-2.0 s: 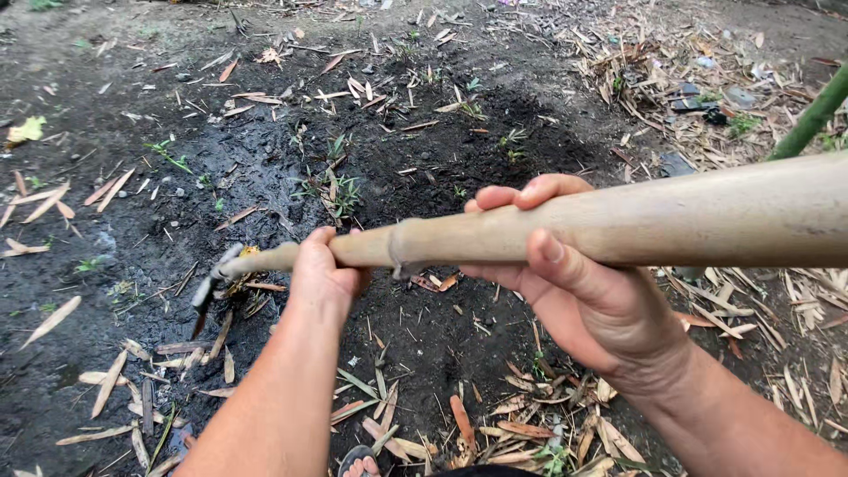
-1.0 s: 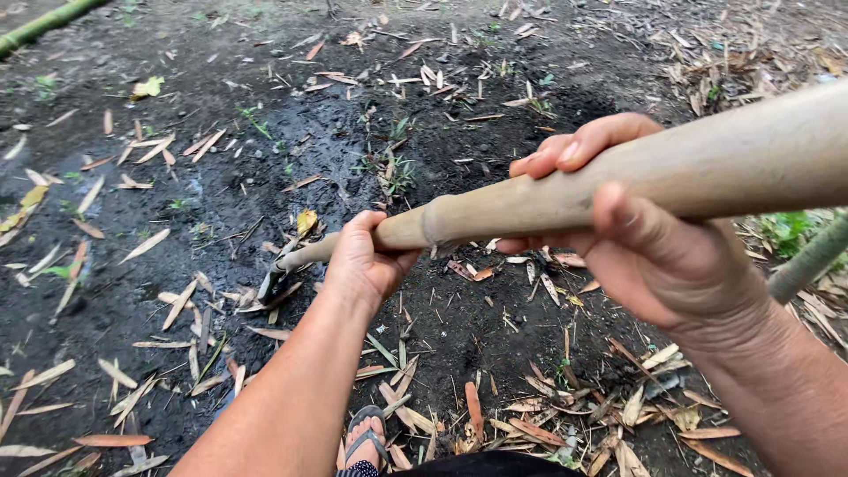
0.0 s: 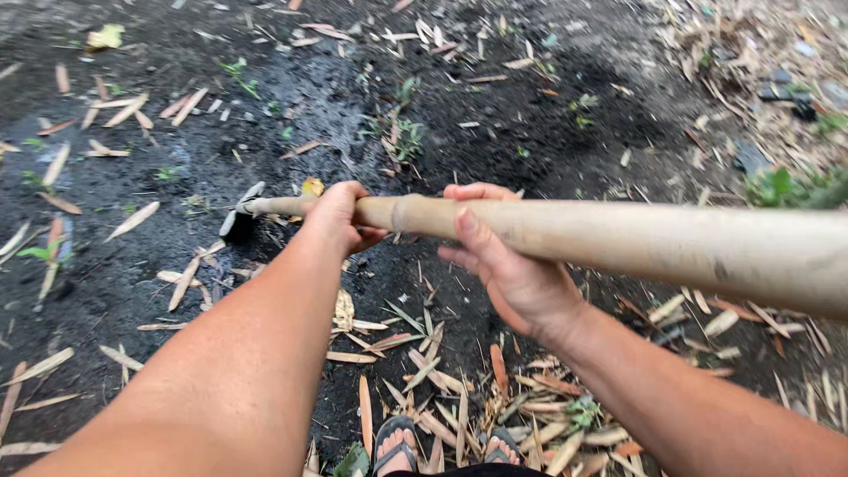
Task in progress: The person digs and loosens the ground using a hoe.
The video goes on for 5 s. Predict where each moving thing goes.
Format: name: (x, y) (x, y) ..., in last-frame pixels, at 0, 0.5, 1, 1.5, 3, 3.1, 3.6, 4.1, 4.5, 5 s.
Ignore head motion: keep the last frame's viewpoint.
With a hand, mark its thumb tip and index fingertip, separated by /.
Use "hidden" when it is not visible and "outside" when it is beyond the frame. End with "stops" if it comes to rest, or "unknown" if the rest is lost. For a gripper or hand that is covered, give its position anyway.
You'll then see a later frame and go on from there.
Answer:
hoe with bamboo handle: (401, 215) (534, 288) (359, 225) (472, 246) (519, 254) (548, 261) (691, 343) (539, 306) (734, 285) (590, 303)
left hand: (370, 190)/(376, 201) (424, 250)/(414, 251) (292, 201)/(297, 201) (383, 228)/(377, 233) (440, 221)/(389, 223) (455, 230)/(399, 236) (512, 279)/(506, 279) (441, 263)/(442, 271) (507, 263)/(467, 277) (448, 259)/(445, 266)
right hand: (465, 221)/(461, 196) (717, 317)/(654, 272) (424, 242)/(421, 198) (584, 266)/(570, 216) (681, 263)/(652, 248) (756, 275)/(710, 254) outside (769, 409)/(761, 358) outside outside

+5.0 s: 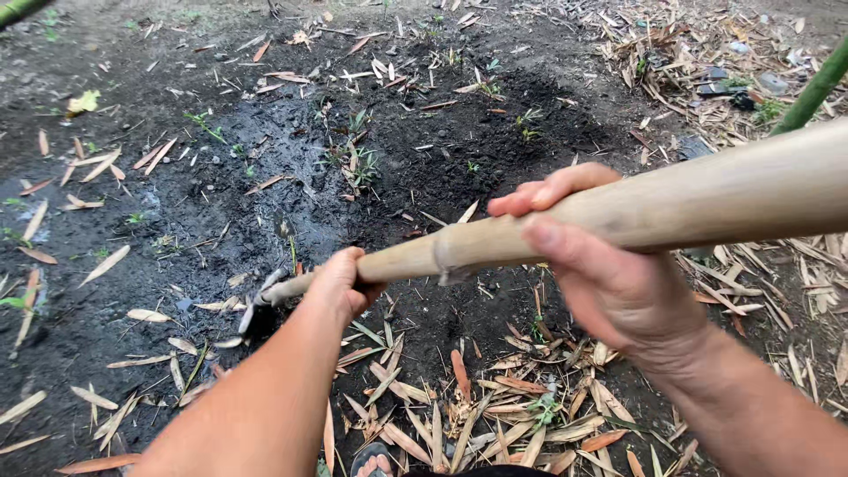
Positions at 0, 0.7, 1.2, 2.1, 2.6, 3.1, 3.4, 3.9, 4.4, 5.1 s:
hoe with bamboo handle: (444, 252) (463, 302) (446, 316) (658, 400) (536, 362) (756, 398) (553, 377) (800, 437) (647, 411) outside
left hand: (365, 248)/(367, 256) (356, 285)/(364, 288) (355, 295)/(352, 301) (459, 347)/(398, 348) (442, 294)/(433, 295) (496, 330)/(435, 322) (427, 313)/(388, 306) (550, 362)/(529, 363) (506, 362)/(516, 366) (543, 421)/(513, 412)
right hand: (534, 236)/(542, 202) (687, 381)/(695, 324) (525, 358)/(532, 320) outside (659, 476)/(670, 432) outside outside/(743, 460) outside outside outside

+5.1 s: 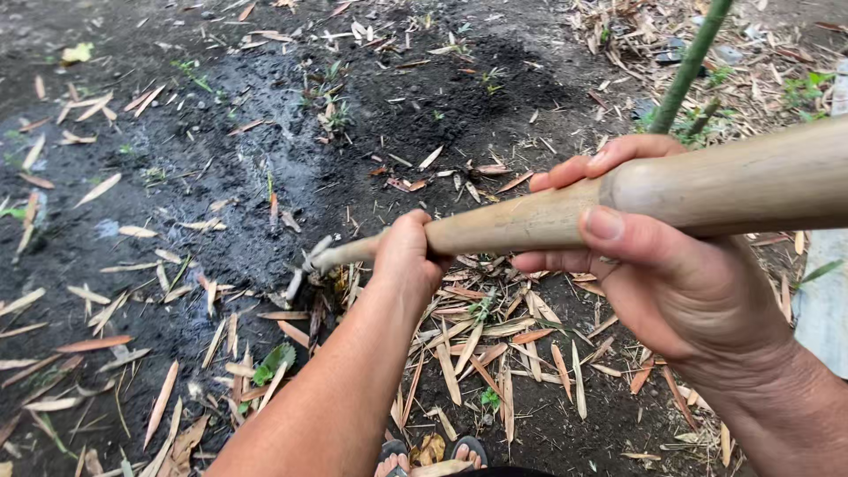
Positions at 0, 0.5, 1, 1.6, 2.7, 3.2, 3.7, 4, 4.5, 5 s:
hoe with bamboo handle: (610, 205) (388, 207) (529, 219) (516, 227) (541, 143) (194, 181) (170, 239) (209, 243) (124, 238) (127, 218)
left hand: (427, 216)/(412, 224) (312, 203)/(319, 211) (412, 220)/(418, 228) (426, 204)/(433, 218) (343, 202)/(345, 211) (98, 226)/(118, 229) (132, 250)/(156, 252) (154, 260)/(152, 281) (152, 263)/(186, 259) outside
right hand: (602, 221)/(594, 163) (359, 230)/(362, 187) (520, 228)/(512, 194) (548, 222)/(546, 196) (643, 111)/(658, 68) (110, 148)/(128, 131) (85, 240)/(85, 191) (171, 236)/(167, 206) (133, 146)/(115, 85) (112, 165)/(93, 117)

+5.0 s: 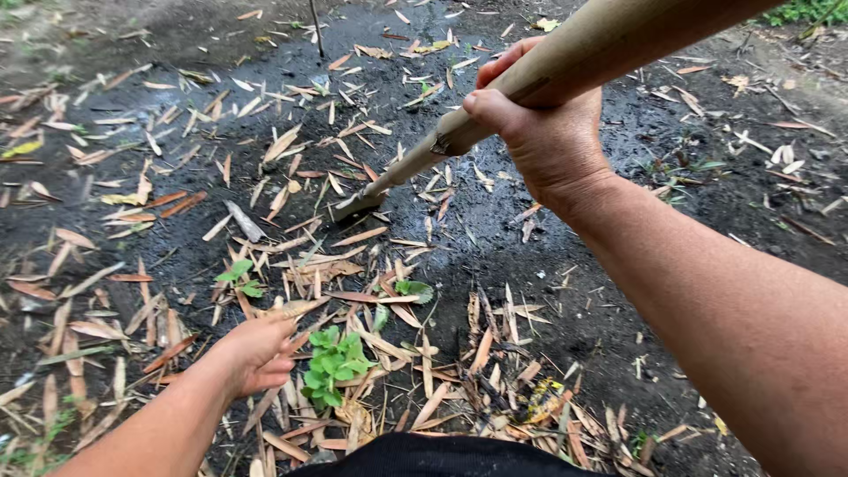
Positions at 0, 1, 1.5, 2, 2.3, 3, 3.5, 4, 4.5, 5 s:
hoe with bamboo handle: (445, 135) (280, 107) (345, 164) (365, 132) (311, 134) (244, 126) (230, 133) (281, 142) (252, 100) (306, 144)
left hand: (293, 325)/(288, 317) (378, 170)/(396, 179) (397, 150)/(412, 165) (385, 119)/(403, 126) (371, 125)/(401, 139) (338, 170)/(366, 193) (330, 160)/(358, 178) (340, 181)/(363, 204) (356, 151)/(376, 170) (359, 143)/(371, 171)
right hand: (470, 103)/(491, 73) (314, 53)/(343, 34) (139, 116)/(169, 84) (270, 113)/(309, 86) (305, 131)/(339, 106) (260, 140)/(288, 117) (233, 159)/(267, 140) (277, 150)/(319, 130) (268, 92)/(292, 75) (199, 93)/(215, 87)

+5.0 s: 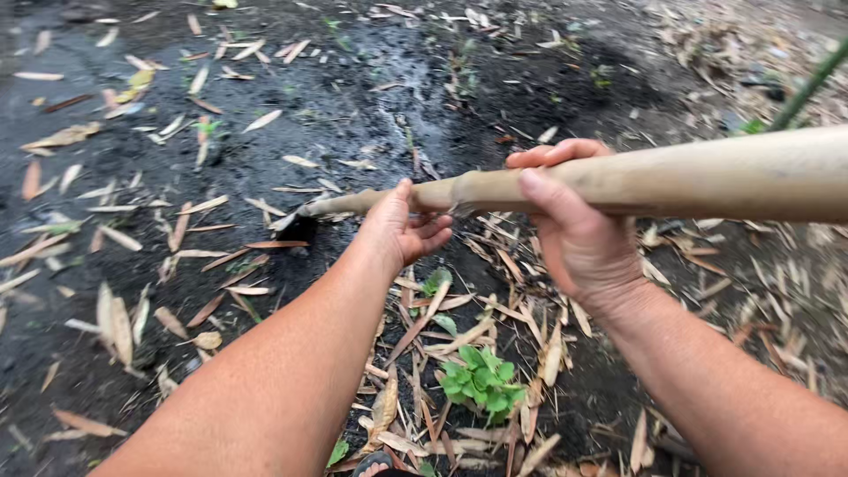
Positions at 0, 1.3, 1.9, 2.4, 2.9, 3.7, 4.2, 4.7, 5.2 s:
hoe with bamboo handle: (460, 193) (490, 202) (595, 282) (399, 244) (504, 265) (190, 235) (320, 240) (337, 221) (335, 208)
left hand: (406, 179)/(424, 197) (484, 172)/(499, 187) (468, 238)/(469, 244) (376, 213)/(398, 219) (403, 239)/(410, 243) (172, 200)/(201, 204) (263, 240)/(290, 246) (259, 203)/(265, 206) (283, 210)/(302, 221)
right hand: (528, 178)/(555, 153) (572, 204)/(583, 189) outside (434, 275)/(450, 230) (665, 313)/(649, 254) (188, 258)/(184, 204) (367, 271)/(348, 213) (433, 272)/(421, 197) (418, 178)/(393, 126)

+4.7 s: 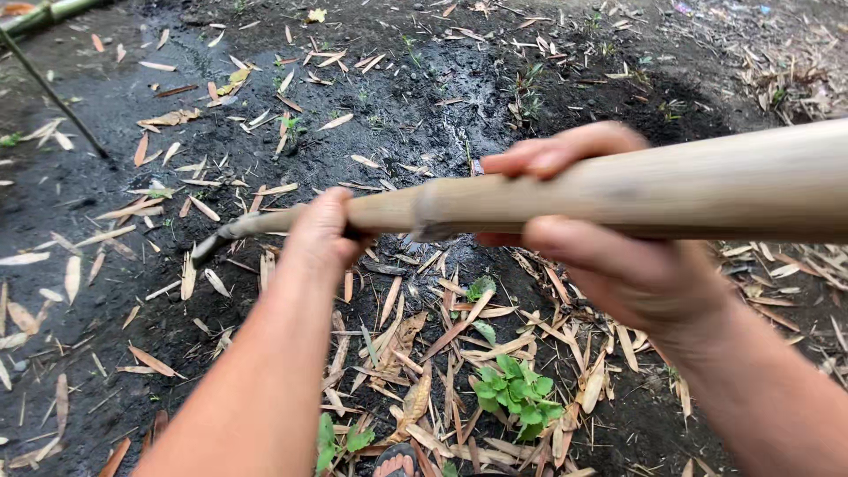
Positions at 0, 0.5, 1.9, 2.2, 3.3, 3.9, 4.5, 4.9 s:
hoe with bamboo handle: (427, 208) (429, 196) (414, 253) (497, 289) (488, 286) (475, 265) (415, 235) (548, 365)
left hand: (346, 190)/(348, 195) (368, 198)/(380, 211) (405, 224)/(415, 230) (405, 253)/(408, 263) (417, 252)/(426, 256) (399, 240)/(399, 248) (379, 206)/(391, 213) (455, 303)/(466, 312)
right hand: (551, 239)/(549, 175) (548, 160)/(530, 117) (551, 324)/(539, 257) outside/(833, 316) (754, 377)/(736, 298) (502, 299)/(519, 253) (425, 256)/(437, 218) outside/(639, 412)

